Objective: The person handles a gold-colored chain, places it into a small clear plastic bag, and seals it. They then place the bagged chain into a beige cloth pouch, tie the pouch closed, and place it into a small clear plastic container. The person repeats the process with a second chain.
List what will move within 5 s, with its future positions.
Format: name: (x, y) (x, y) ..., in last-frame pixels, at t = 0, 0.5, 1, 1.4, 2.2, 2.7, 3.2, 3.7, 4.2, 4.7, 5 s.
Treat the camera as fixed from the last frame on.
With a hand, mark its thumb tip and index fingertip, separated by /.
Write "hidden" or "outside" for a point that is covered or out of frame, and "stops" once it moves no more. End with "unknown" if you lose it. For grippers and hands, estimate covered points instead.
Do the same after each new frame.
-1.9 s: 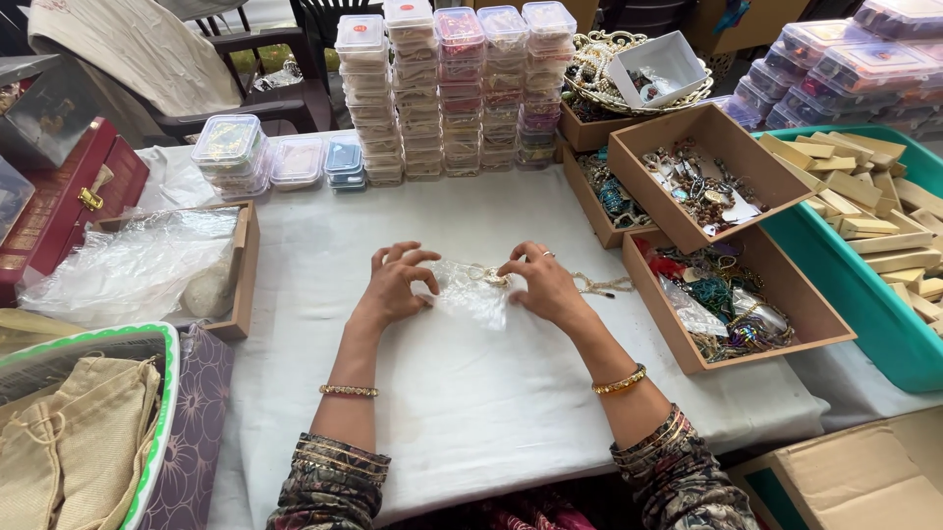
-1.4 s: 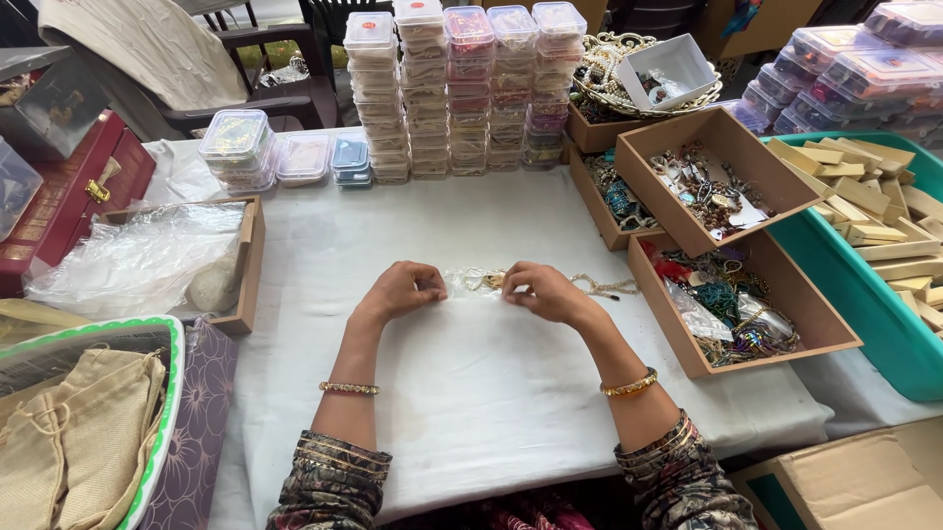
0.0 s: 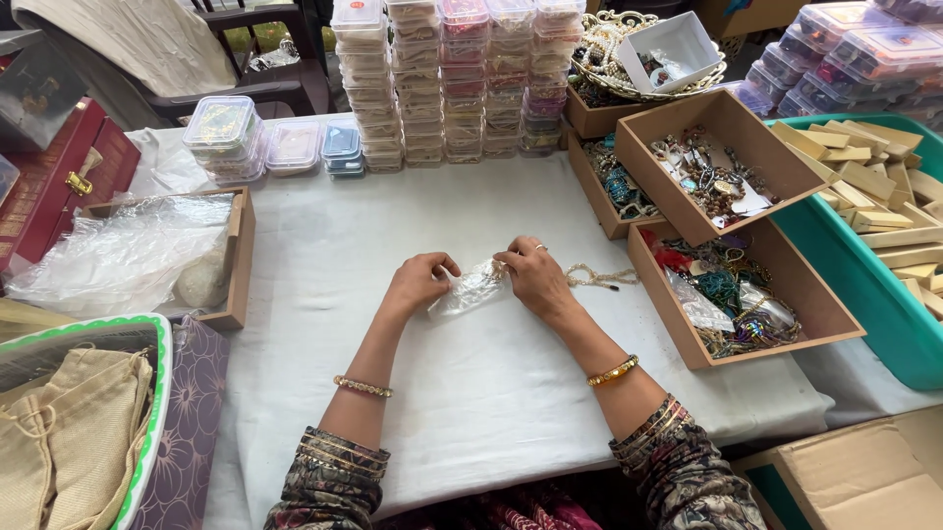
small clear plastic bag with gold chain: (471, 287) (480, 265) (475, 267) (479, 267) (482, 275) (478, 273) (486, 275) (484, 262) (487, 266) stops
left hand: (445, 286)/(454, 276) (461, 254)/(475, 257) (461, 287)/(464, 283) (473, 283)/(461, 288) (473, 284)/(468, 235) (477, 265)/(474, 237) (478, 266)/(473, 235) (475, 258)/(475, 228) (475, 262)/(469, 262) (477, 266)/(469, 268) (474, 262)/(461, 256)
right hand: (503, 263)/(496, 257) (497, 285)/(480, 264) (494, 285)/(485, 277) (490, 273)/(494, 275) (490, 277)/(502, 250) (484, 275)/(484, 256) (499, 273)/(492, 267) (500, 259)/(498, 239) (499, 257)/(507, 252) (498, 259)/(494, 254) (499, 259)/(495, 252)

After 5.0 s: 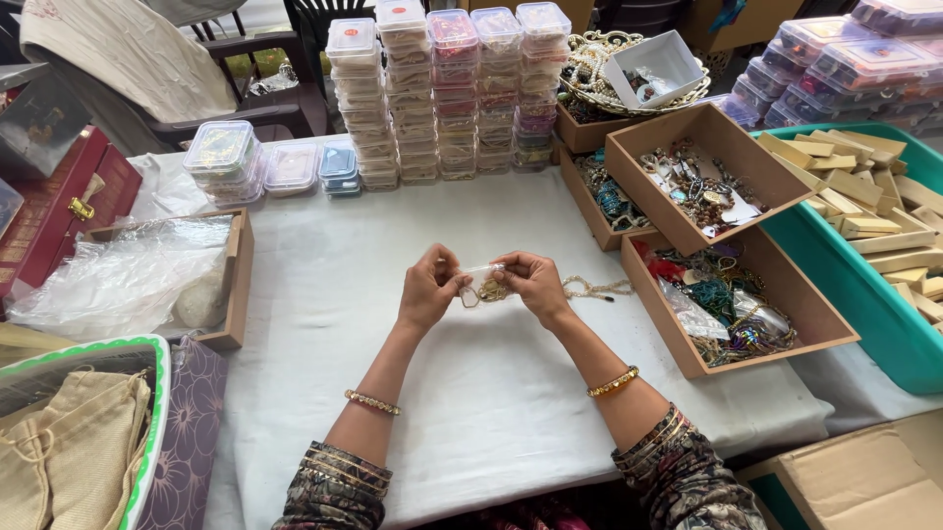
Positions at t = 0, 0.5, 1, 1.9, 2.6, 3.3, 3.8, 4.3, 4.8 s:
small clear plastic bag with gold chain: (483, 284) (489, 289) (480, 286) (480, 281) (480, 285) (481, 266) stops
left hand: (470, 274)/(457, 268) (486, 279)/(477, 254) (474, 262)/(473, 267) (476, 265)/(475, 265) (477, 265)/(482, 266) (463, 261)/(463, 260) (461, 251)/(470, 253) (461, 253)/(470, 244) (476, 261)/(479, 247)
right hand: (495, 271)/(491, 264) (488, 279)/(489, 252) (485, 282)/(481, 276) (488, 279)/(484, 251) (481, 273)/(487, 264) (497, 263)/(486, 258) (498, 264)/(501, 239) (496, 263)/(497, 256) (492, 267)/(504, 253)

